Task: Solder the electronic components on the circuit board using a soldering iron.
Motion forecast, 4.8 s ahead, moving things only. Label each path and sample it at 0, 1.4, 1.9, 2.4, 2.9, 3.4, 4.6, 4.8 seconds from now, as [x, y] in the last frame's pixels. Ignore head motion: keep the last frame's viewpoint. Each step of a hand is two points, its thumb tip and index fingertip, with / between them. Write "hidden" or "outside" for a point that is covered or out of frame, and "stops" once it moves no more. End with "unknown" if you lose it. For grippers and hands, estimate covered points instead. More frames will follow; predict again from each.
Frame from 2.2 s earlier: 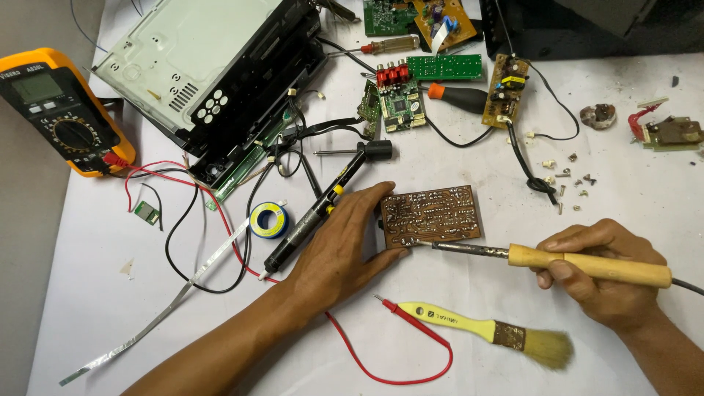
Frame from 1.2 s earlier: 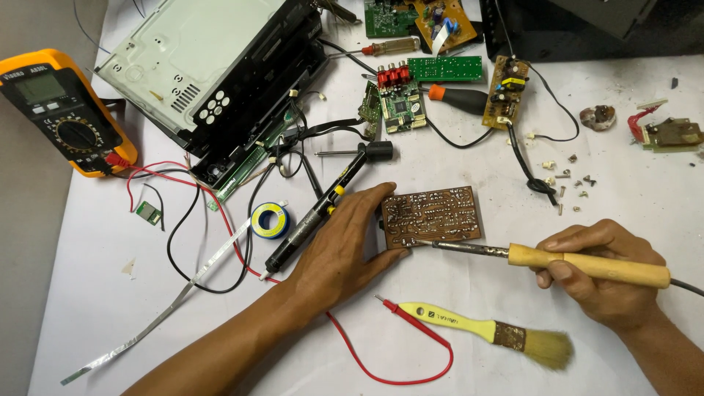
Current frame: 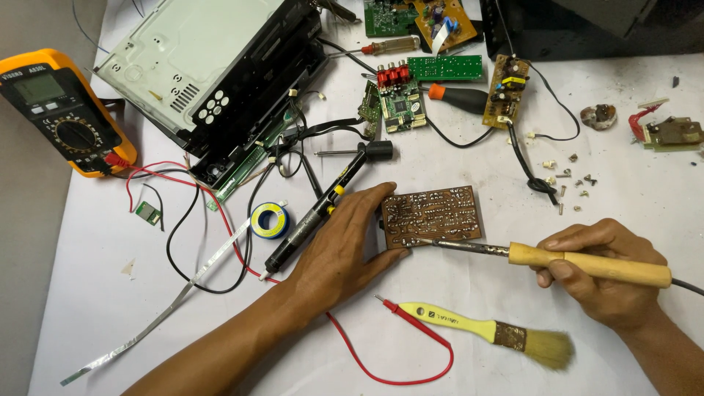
wooden-handled soldering iron: [541, 259] outside outside outside outside [702, 154] [557, 251] [553, 250]
brown rectangular circuit board: [431, 217] [433, 219] [428, 207] stops
right hand: [555, 260]/[559, 251] outside unknown

